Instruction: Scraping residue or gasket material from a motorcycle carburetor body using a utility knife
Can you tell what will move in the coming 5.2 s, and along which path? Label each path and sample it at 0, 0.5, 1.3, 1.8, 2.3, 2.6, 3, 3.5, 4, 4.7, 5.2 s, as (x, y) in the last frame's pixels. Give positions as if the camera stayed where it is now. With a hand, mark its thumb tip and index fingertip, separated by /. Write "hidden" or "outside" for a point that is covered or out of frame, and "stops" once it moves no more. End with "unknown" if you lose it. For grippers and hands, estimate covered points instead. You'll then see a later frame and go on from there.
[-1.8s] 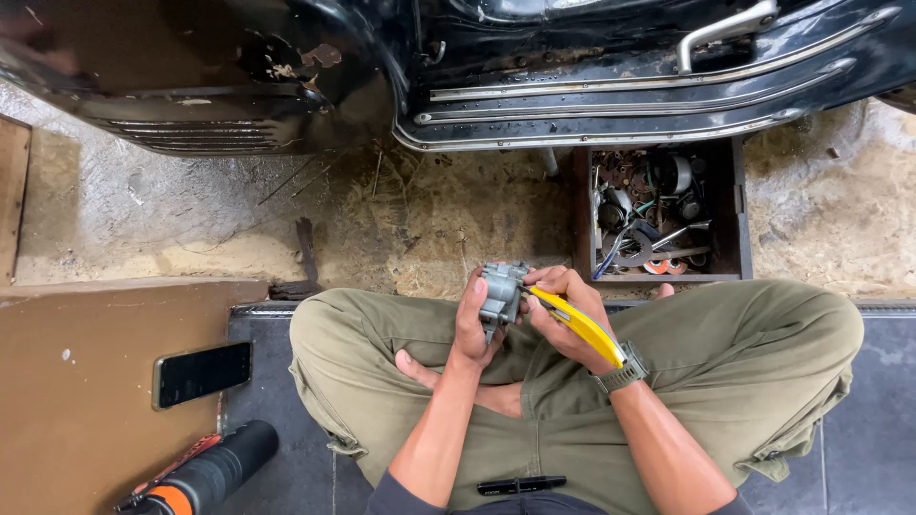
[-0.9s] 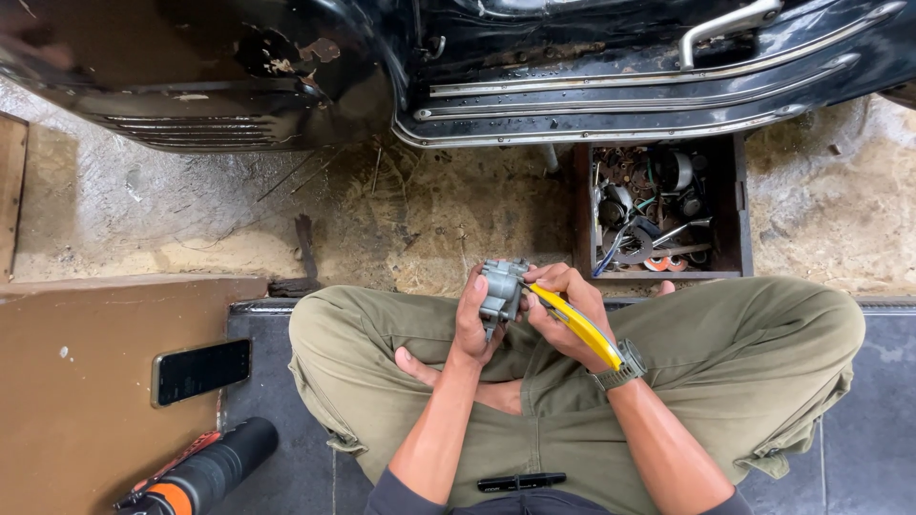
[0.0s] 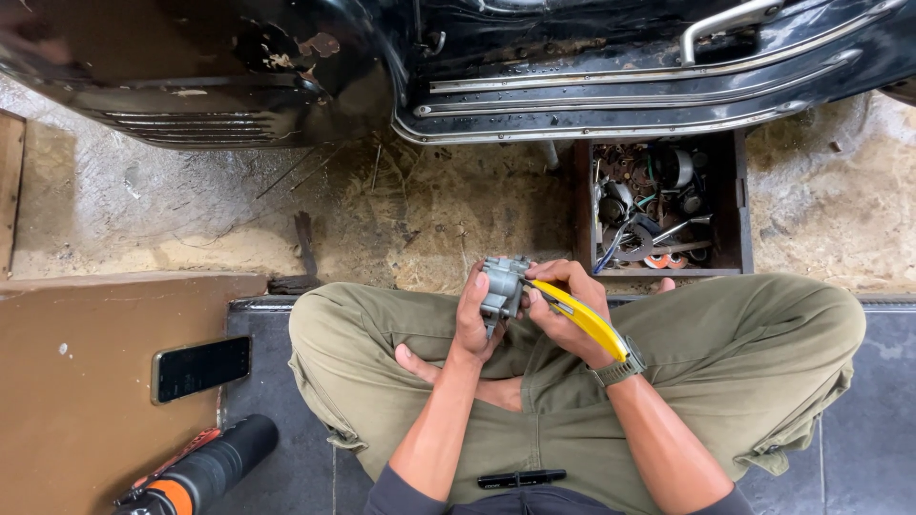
left hand: (475, 272)/(500, 257) (476, 272)/(501, 255) (472, 272)/(497, 256) (471, 272)/(498, 256) (474, 271)/(501, 255) (475, 271)/(502, 253) (496, 277)/(504, 256) (510, 283)/(505, 259) stops

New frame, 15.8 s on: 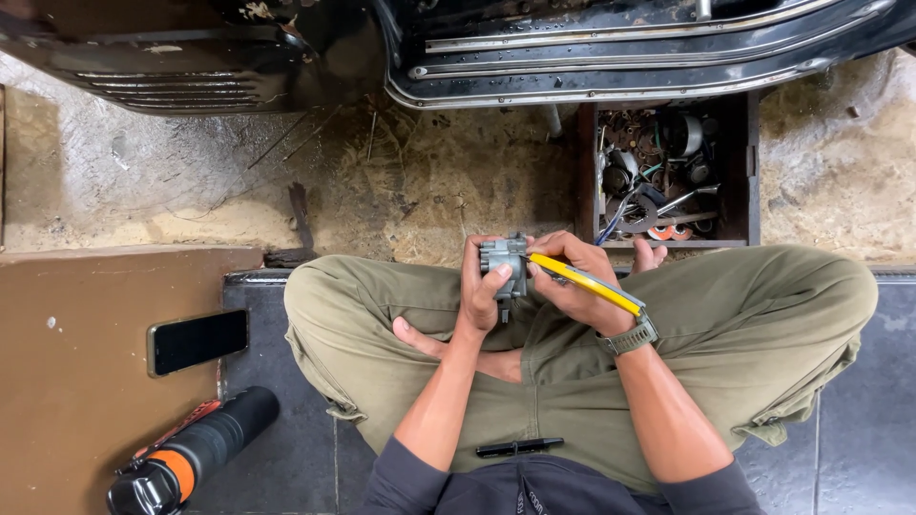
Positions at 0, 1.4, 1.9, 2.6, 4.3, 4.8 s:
yellow utility knife: (585, 280) (606, 262) stops
right hand: (530, 268)/(537, 259) (555, 264)/(555, 258) stops

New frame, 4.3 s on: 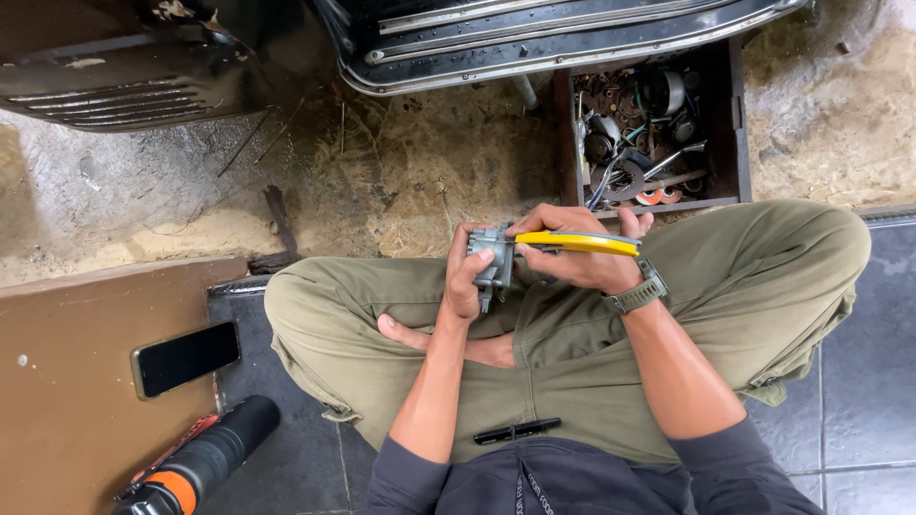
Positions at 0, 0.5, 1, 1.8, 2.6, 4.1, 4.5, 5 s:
yellow utility knife: (575, 242) (574, 243) (575, 245) (576, 241) (572, 242) (559, 269) stops
right hand: (526, 252)/(526, 245) (524, 251)/(525, 246) (522, 249)/(523, 244) (528, 250)/(529, 245) (520, 248)/(525, 245) (502, 250)/(513, 244) stops

